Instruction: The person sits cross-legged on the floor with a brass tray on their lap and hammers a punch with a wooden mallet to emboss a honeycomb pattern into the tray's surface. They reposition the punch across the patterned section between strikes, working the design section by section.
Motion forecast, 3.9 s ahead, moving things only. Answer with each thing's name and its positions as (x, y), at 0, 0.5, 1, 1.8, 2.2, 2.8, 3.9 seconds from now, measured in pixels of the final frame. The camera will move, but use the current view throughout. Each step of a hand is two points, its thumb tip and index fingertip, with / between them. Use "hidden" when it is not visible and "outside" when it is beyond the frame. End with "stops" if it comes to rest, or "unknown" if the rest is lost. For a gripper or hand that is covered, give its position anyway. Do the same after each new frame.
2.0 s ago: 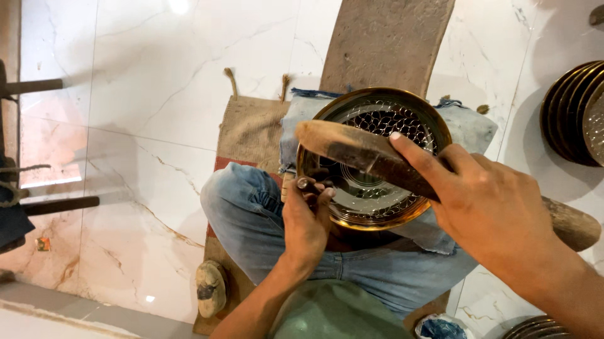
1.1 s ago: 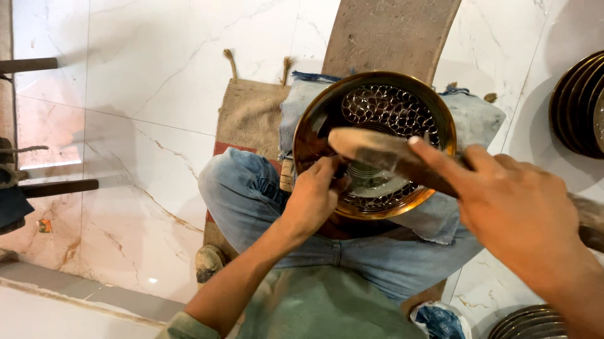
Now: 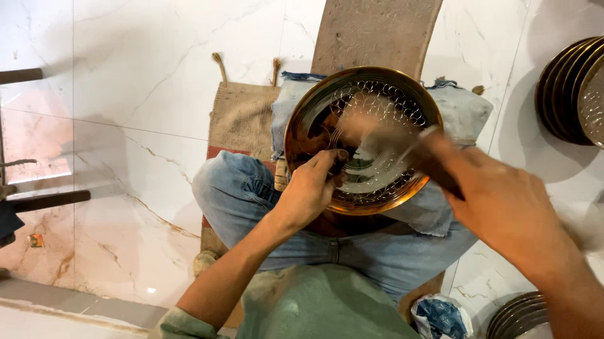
wooden mallet: (453, 174) (389, 170) (352, 162) (461, 170) (457, 212) (425, 185) (470, 167)
metal punch: (338, 160) (305, 185) (301, 185) (340, 164) (373, 177) (307, 157) (351, 166)
left hand: (341, 177)/(337, 160) (325, 183)/(314, 179) (321, 183)/(308, 180) (349, 177)/(343, 165) (365, 193)/(377, 174) (326, 156)/(317, 144) (365, 177)/(356, 163)
right hand: (440, 185)/(443, 126) (401, 179)/(337, 142) (371, 172)/(316, 132) (458, 178)/(408, 127) (451, 230)/(475, 182) (397, 204)/(439, 179) (465, 187)/(428, 122)

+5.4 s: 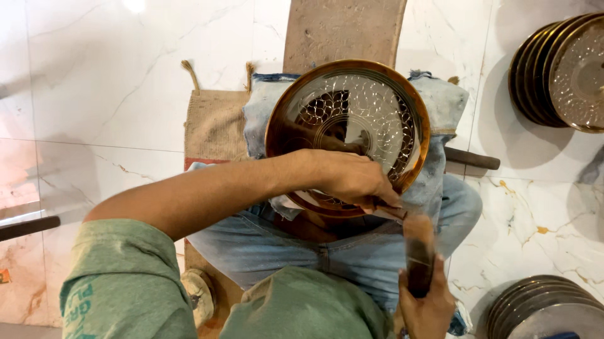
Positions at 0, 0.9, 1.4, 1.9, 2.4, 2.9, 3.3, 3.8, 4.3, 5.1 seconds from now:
wooden mallet: (419, 268) (467, 192) (443, 156) (493, 209) (441, 264) (454, 243) (465, 211) (458, 139) (463, 159) (463, 254)
metal punch: (389, 208) (326, 167) (335, 164) (382, 177) (392, 185) (390, 191) (366, 166) (321, 169) (353, 154) (396, 183)
left hand: (370, 215)/(394, 209) (345, 172)/(332, 157) (347, 173)/(340, 156) (368, 190)/(394, 170) (378, 200)/(407, 186) (377, 199)/(401, 185) (361, 176)/(369, 150) (341, 169)/(327, 163) (357, 170)/(357, 148) (382, 194)/(413, 181)
right hand: (406, 273)/(449, 261) (461, 207)/(442, 148) (468, 189)/(417, 132) (462, 225)/(492, 189) (408, 270)/(460, 250) (422, 250)/(455, 233) (454, 222)/(473, 174) (448, 176)/(449, 114) (474, 185)/(465, 133) (425, 259)/(486, 244)

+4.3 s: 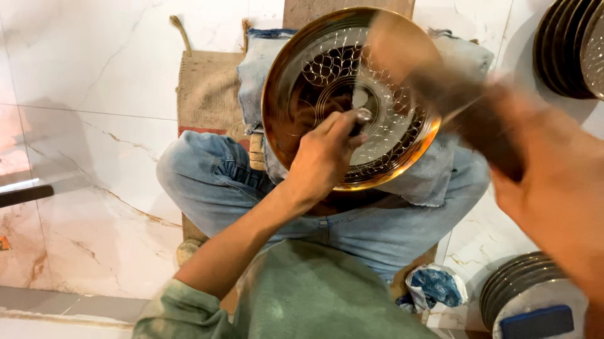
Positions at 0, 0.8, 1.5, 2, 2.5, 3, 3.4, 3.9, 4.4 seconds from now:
wooden mallet: (481, 127) (468, 230) (530, 130) (481, 98) (477, 119) (492, 201) (475, 217) (525, 138) (476, 144)
metal punch: (358, 121) (403, 154) (374, 126) (326, 131) (349, 118) (400, 144) (400, 139) (381, 123) (338, 127)
left hand: (361, 139)/(362, 115) (387, 166)/(422, 152) (368, 144)/(378, 117) (346, 133)/(330, 120) (356, 133)/(353, 114) (385, 153)/(409, 134) (382, 152)/(414, 129) (373, 140)/(390, 115) (347, 135)/(340, 113)
right hand: (490, 157)/(488, 97) (427, 233)/(493, 220) (478, 185)/(503, 126) (475, 136)/(471, 89) (506, 167)/(465, 90) (447, 206)/(499, 173) (437, 223)/(503, 206) (472, 189)/(512, 131) (489, 164)/(465, 96)

